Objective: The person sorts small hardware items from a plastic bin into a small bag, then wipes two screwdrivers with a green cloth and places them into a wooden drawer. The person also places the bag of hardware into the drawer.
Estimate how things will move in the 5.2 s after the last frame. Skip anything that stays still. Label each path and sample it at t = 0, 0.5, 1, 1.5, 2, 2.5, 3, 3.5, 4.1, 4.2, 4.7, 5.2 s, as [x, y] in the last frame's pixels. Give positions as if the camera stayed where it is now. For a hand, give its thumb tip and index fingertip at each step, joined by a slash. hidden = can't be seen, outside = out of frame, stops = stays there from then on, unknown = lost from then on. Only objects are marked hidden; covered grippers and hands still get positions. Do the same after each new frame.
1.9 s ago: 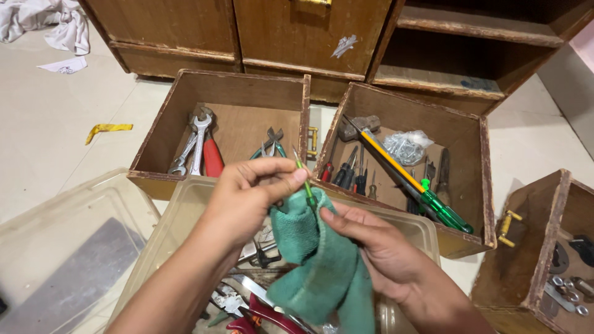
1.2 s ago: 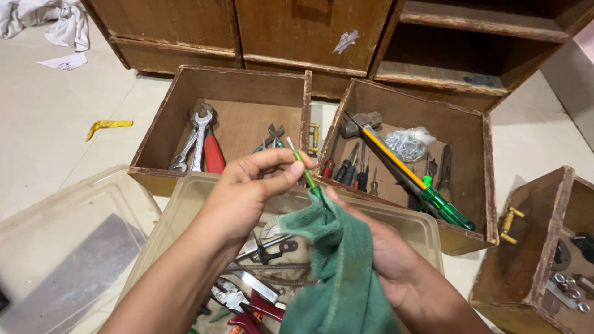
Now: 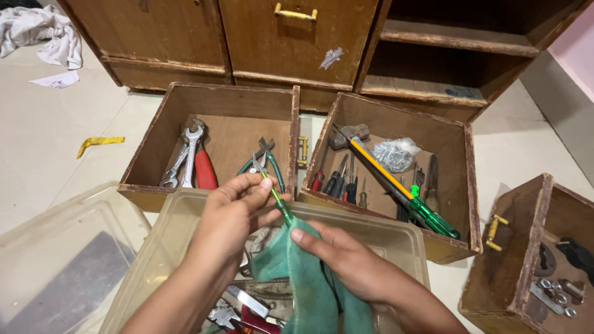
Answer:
small thin green screwdriver: [281, 204] [284, 199] [281, 202] [345, 199] hidden hidden hidden hidden hidden hidden hidden hidden
green cloth: [306, 274] [296, 266] [325, 302] [328, 297] [328, 297] [328, 297] [328, 297] [316, 288] [315, 290] stops
left hand: [264, 181]/[272, 184] [268, 182]/[278, 183] [261, 177]/[267, 180] [339, 187]/[330, 181] [342, 143]/[348, 170] [344, 140]/[339, 170] [344, 197]/[343, 214] [284, 312]/[295, 301] [285, 300]/[286, 296] [284, 300]/[284, 294] [287, 314]/[271, 295] [298, 294]/[296, 296]
right hand: [297, 227]/[286, 228] [296, 219]/[295, 224] [298, 293]/[302, 267] [344, 219]/[350, 212] [359, 201]/[350, 190] [350, 209]/[350, 207] [327, 258]/[328, 230] [336, 324]/[311, 301] [329, 329]/[316, 315] [324, 329]/[315, 312] outside/[313, 324] outside/[315, 315]

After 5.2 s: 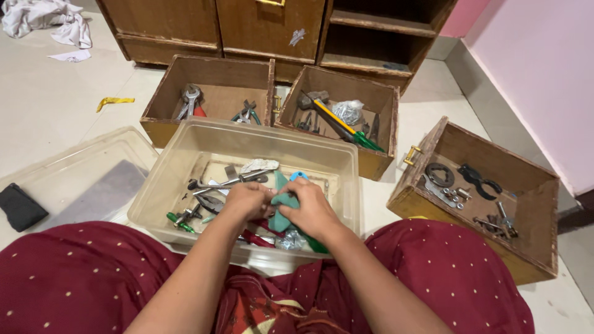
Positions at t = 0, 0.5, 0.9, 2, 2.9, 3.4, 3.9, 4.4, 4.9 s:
green cloth: [283, 204] [275, 192] [270, 197] [280, 181] [296, 173] [260, 189] [255, 199] [249, 210] [261, 179]
large green-handled screwdriver: [313, 242] hidden hidden hidden [260, 165] [249, 172] [233, 138] [248, 129] [255, 130]
left hand: [272, 193]/[271, 196] [267, 183]/[267, 182] [264, 178]/[263, 178] [270, 150]/[268, 162] [272, 170]/[258, 187] [260, 165]/[248, 164] [246, 151]/[233, 148] [245, 129]/[245, 120] [253, 133]/[250, 126]
right hand: [281, 208]/[282, 194] [279, 173]/[276, 168] [267, 190]/[267, 181] [287, 147]/[277, 147] [317, 134]/[316, 127] [275, 161]/[272, 152] [262, 162]/[256, 156] [266, 157]/[254, 155] [259, 157]/[273, 147]

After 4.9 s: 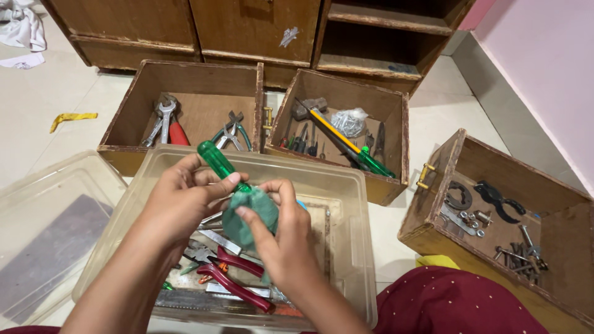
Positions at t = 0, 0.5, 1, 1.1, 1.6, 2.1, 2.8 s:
green cloth: [249, 218] [245, 258] [255, 250] [254, 248] [288, 232] [263, 198] [252, 247]
large green-handled screwdriver: [236, 181] [241, 180] [223, 168] [222, 167] [186, 153] [241, 171] [246, 174]
left hand: [234, 179]/[231, 168] [236, 177]/[239, 159] [212, 155]/[201, 151] [210, 156]/[203, 147] [175, 140]/[166, 131] [242, 167]/[232, 155] [240, 165]/[237, 139]
right hand: [242, 213]/[260, 196] [258, 205]/[243, 203] [255, 204]/[259, 197] [255, 201]/[250, 204] [313, 174]/[304, 171] [257, 198]/[265, 181] [260, 193]/[247, 188]

